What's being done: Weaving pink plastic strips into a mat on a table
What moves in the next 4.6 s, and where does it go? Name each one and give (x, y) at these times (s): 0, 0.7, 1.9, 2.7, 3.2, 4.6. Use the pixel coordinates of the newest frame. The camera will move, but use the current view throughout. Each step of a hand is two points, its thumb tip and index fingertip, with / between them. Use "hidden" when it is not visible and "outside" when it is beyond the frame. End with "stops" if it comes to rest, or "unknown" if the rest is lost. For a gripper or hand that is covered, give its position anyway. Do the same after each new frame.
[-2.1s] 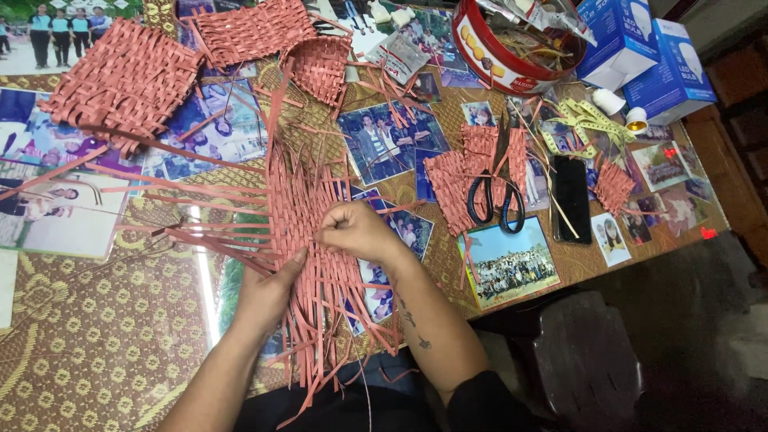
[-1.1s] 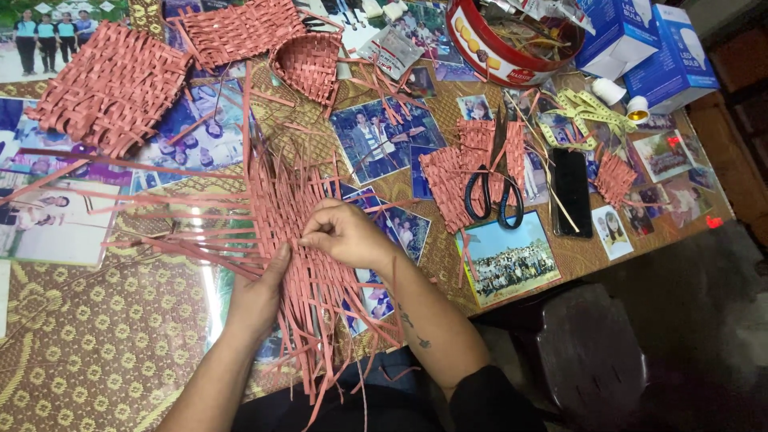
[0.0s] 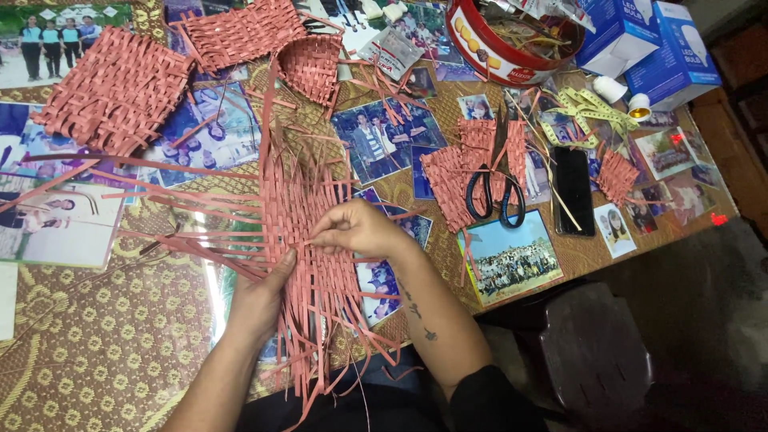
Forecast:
unfinished pink woven mat with loose strip ends: (302, 234) (306, 239) (316, 240) (306, 233) (305, 227) (300, 228)
left hand: (293, 251)/(293, 237) (299, 252)/(300, 243) (309, 254)/(312, 242) (307, 252)/(308, 241) (304, 247)/(297, 236) (283, 239)/(278, 225)
right hand: (314, 243)/(310, 237) (309, 250)/(308, 243) (304, 248)/(296, 246) (309, 241)/(309, 243) (297, 237)/(293, 238) (294, 239)/(295, 240)

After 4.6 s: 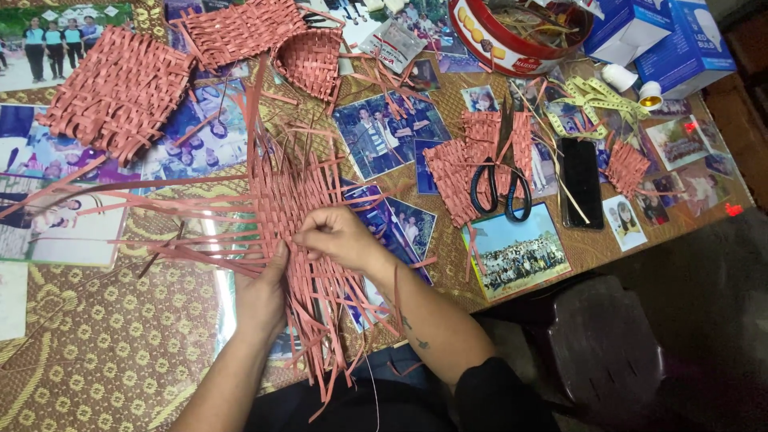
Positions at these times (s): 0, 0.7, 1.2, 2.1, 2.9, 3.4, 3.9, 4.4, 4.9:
unfinished pink woven mat with loose strip ends: (300, 227) (311, 229) (308, 229) (306, 233) (310, 233) (312, 232) (307, 229) (273, 231) (307, 239)
left hand: (283, 238)/(277, 224) (295, 244)/(293, 232) (295, 249)/(293, 238) (283, 253)/(280, 240) (290, 255)/(289, 249) (308, 256)/(302, 242) (301, 248)/(285, 231) (244, 269)/(244, 233) (189, 216)/(134, 162)
right hand: (295, 238)/(296, 238) (313, 245)/(308, 245) (311, 244)/(308, 247) (305, 247)/(301, 242) (296, 249)/(301, 239) (291, 245)/(285, 242) (323, 202)/(323, 191) (339, 198)/(366, 139) (387, 207)/(387, 200)

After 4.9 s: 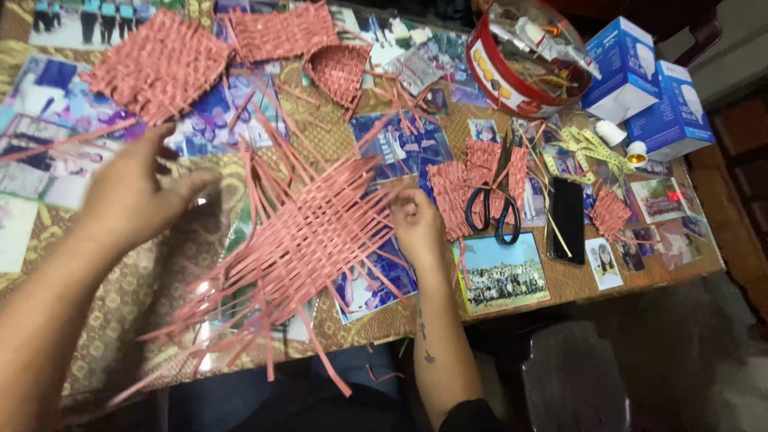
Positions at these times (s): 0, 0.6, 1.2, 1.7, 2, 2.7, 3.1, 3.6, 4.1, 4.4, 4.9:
unfinished pink woven mat with loose strip ends: (316, 230) (285, 272) (287, 266) (290, 265) (289, 263) (288, 261) (288, 261) (290, 268) (291, 266) (285, 269) (285, 272)
left hand: (220, 183)/(180, 128) (341, 370)/(339, 346) (293, 294)/(281, 269) (285, 279)/(275, 274) (287, 281)/(277, 270) (288, 276)/(278, 251) (285, 274)/(286, 241) (286, 281)/(295, 252) (294, 280)/(278, 268) (289, 280)/(276, 270) (286, 288)/(274, 276)
right hand: (394, 213)/(396, 206) (297, 284)/(292, 232) (298, 286)/(306, 250) (315, 275)/(316, 264) (307, 276)/(304, 261) (311, 271)/(289, 248) (310, 270)/(300, 248) (310, 274)/(301, 258) (304, 278)/(305, 263) (303, 278)/(307, 266) (300, 281)/(307, 270)

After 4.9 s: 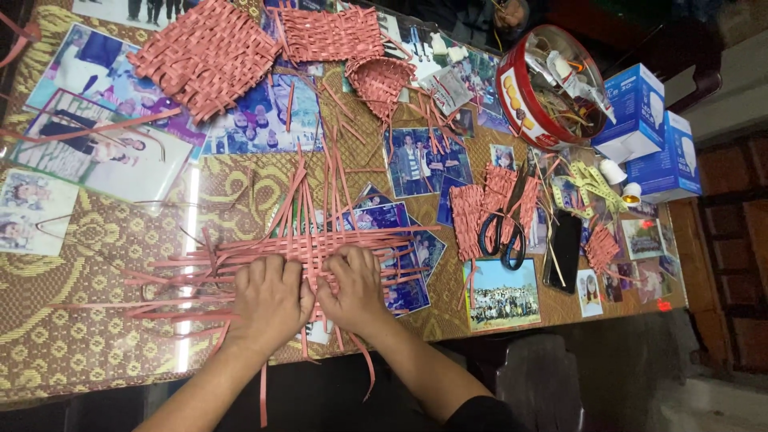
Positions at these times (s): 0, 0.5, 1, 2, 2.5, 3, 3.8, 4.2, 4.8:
left hand: (305, 286)/(294, 274) (308, 285)/(290, 271) (311, 283)/(291, 267) (310, 284)/(298, 262) stops
right hand: (319, 282)/(327, 272) (324, 279)/(331, 266) (324, 278)/(330, 267) (324, 275)/(331, 263) (326, 273)/(329, 255) (325, 272)/(324, 256) (347, 262)/(348, 249) (345, 261)/(345, 248) (342, 264)/(339, 254)

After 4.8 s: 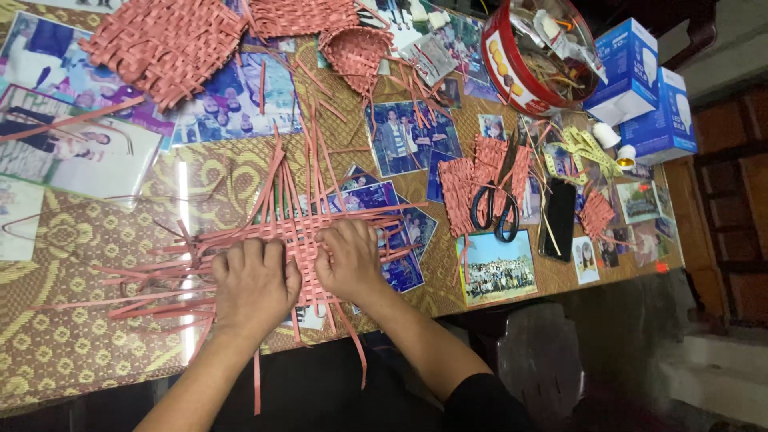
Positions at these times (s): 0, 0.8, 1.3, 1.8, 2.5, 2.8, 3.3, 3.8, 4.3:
unfinished pink woven mat with loose strip ends: (293, 260) (292, 261) (292, 264) (290, 264) (295, 266) (295, 265) (282, 267) (262, 263) (268, 261)
left hand: (293, 270)/(277, 251) (294, 268)/(277, 245) (294, 268)/(274, 244) (292, 264)/(276, 245) (295, 264)/(284, 248) (302, 263)/(282, 247) (261, 274)/(240, 252) (267, 280)/(252, 264) (278, 318)/(267, 295)
right hand: (324, 253)/(321, 243) (322, 253)/(311, 243) (322, 249)/(315, 239) (319, 249)/(316, 240) (323, 250)/(320, 243) (325, 253)/(323, 246) (321, 249)/(320, 240) (277, 263)/(278, 243) (275, 259)/(279, 230)

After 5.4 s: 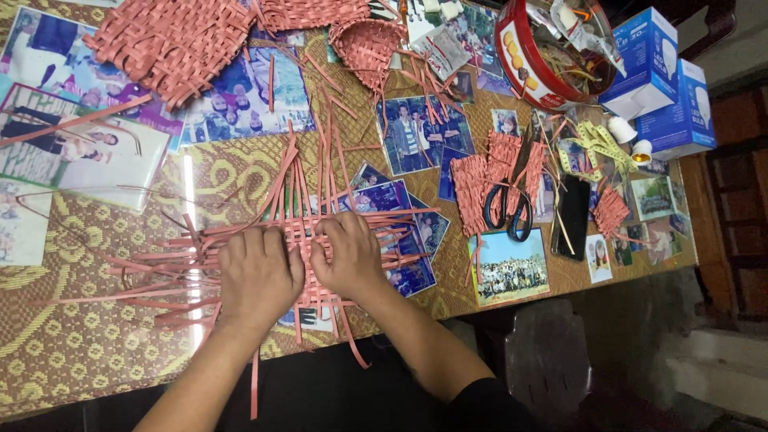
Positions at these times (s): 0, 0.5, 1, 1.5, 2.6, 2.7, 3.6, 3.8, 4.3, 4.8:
left hand: (297, 254)/(276, 239) (296, 253)/(277, 239) (297, 244)/(289, 230) (300, 243)/(293, 234) (301, 246)/(283, 225) (302, 246)/(283, 226) (301, 246)/(282, 223) (297, 245)/(275, 227) (285, 256)/(259, 233) (287, 253)/(263, 227)
right hand: (315, 244)/(319, 233) (320, 241)/(326, 231) (329, 236)/(331, 222) (329, 237)/(331, 221) (331, 234)/(333, 221) (331, 233)/(332, 222) (331, 234)/(332, 225) (327, 235)/(330, 225) (308, 246)/(308, 235) (294, 233)/(286, 222)

